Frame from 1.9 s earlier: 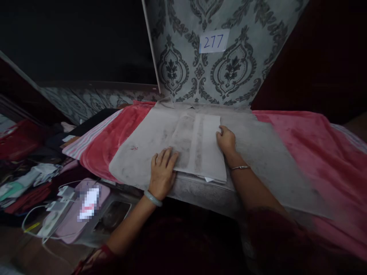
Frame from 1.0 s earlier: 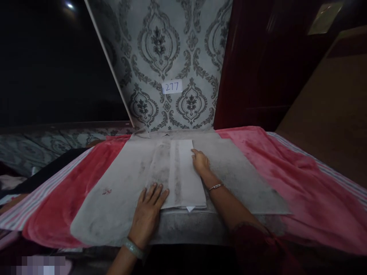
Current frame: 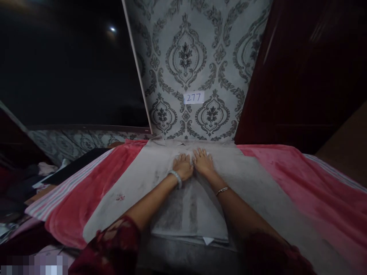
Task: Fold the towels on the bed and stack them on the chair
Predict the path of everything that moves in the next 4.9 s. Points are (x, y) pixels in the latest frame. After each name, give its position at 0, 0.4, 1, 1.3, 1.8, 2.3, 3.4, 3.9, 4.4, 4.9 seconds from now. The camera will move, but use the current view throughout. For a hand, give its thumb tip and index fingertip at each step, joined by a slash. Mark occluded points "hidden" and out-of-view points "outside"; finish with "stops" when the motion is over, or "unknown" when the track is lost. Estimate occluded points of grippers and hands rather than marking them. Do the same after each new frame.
grey towel with a pale band: (219, 195) (219, 196) (216, 196) (219, 197) (222, 192) (221, 195) (210, 194) (206, 195) (200, 191) (193, 195)
left hand: (191, 168)/(188, 159) (188, 163)/(183, 157) (186, 157)/(181, 151) (190, 165)/(188, 158) (192, 167)/(189, 159) (169, 181)/(168, 182) (164, 209)/(168, 194) (165, 210)/(168, 192) (153, 204)/(156, 185) (137, 205)/(140, 192)

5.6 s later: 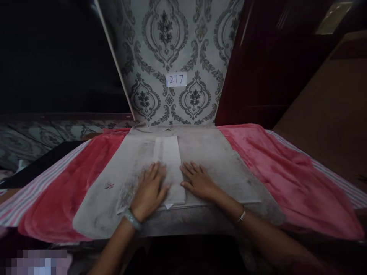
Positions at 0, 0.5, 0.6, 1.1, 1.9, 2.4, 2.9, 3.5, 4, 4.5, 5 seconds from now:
grey towel with a pale band: (180, 170) (179, 172) (179, 172) (179, 173) (181, 171) (181, 171) (181, 170) (166, 171) (165, 170) (167, 164) (166, 170)
left hand: (165, 185)/(165, 168) (178, 191)/(176, 176) (183, 197)/(179, 179) (190, 201)/(189, 186) (187, 203)/(191, 188) (184, 205)/(192, 191) (169, 172)/(168, 161) (145, 159)/(148, 160) unknown
right hand: (181, 183)/(181, 168) (225, 193)/(221, 180) (235, 192)/(233, 178) (250, 188)/(250, 174) unknown

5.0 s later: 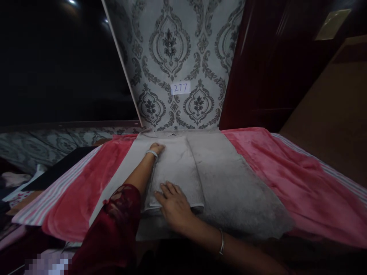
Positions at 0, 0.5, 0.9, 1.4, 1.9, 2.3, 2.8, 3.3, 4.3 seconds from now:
right hand: (160, 204)/(153, 193) (166, 205)/(159, 195) (164, 199)/(159, 191) (168, 184)/(168, 170) (168, 183)/(168, 170) (168, 184)/(168, 171) (171, 196)/(167, 182) (192, 209)/(183, 198) (176, 146)/(177, 141)

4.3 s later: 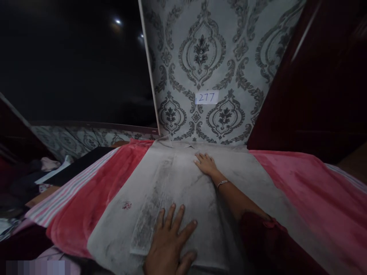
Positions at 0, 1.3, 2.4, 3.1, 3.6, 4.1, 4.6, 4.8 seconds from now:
grey towel with a pale band: (182, 202) (176, 203) (170, 200) (187, 201) (184, 204) (185, 201) stops
left hand: (187, 253)/(197, 223) (186, 252)/(188, 220) (173, 237)/(174, 210) (164, 233)/(167, 221) (202, 189)/(201, 174) (187, 164)/(186, 156) (188, 165)/(184, 157) (195, 198)/(195, 182)
right hand: (194, 161)/(196, 155) (169, 166)/(167, 157) (163, 159)/(159, 152) (171, 196)/(173, 180) (165, 247)/(158, 218) (167, 247)/(159, 219) outside/(165, 252) (203, 261)/(191, 228)

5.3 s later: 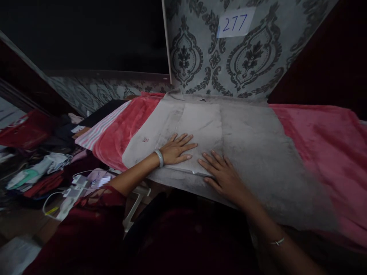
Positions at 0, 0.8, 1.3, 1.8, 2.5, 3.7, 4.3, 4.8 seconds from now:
left hand: (190, 158)/(197, 145) (181, 158)/(189, 153) (182, 154)/(186, 151) (188, 173)/(195, 166) (185, 161)/(189, 161) (177, 161)/(179, 160) (181, 165)/(179, 149) (185, 159)/(184, 143)
right hand: (205, 177)/(198, 161) (205, 168)/(195, 158) (204, 158)/(197, 149) (202, 150)/(201, 150) (203, 145)/(203, 147) (202, 158)/(196, 155) (194, 170)/(187, 154) (190, 157)/(186, 144)

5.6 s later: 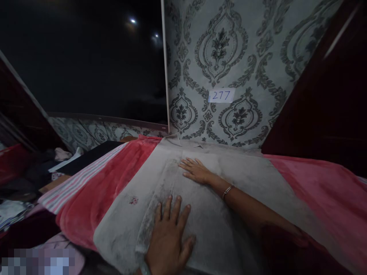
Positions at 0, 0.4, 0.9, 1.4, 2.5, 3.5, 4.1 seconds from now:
grey towel with a pale band: (187, 202) (183, 196) (184, 193) (181, 193) (196, 217) stops
right hand: (183, 174)/(178, 165) (181, 158)/(178, 152) (170, 180)/(163, 171) (173, 155)/(171, 148) outside/(214, 250) outside/(228, 269) outside/(237, 249)

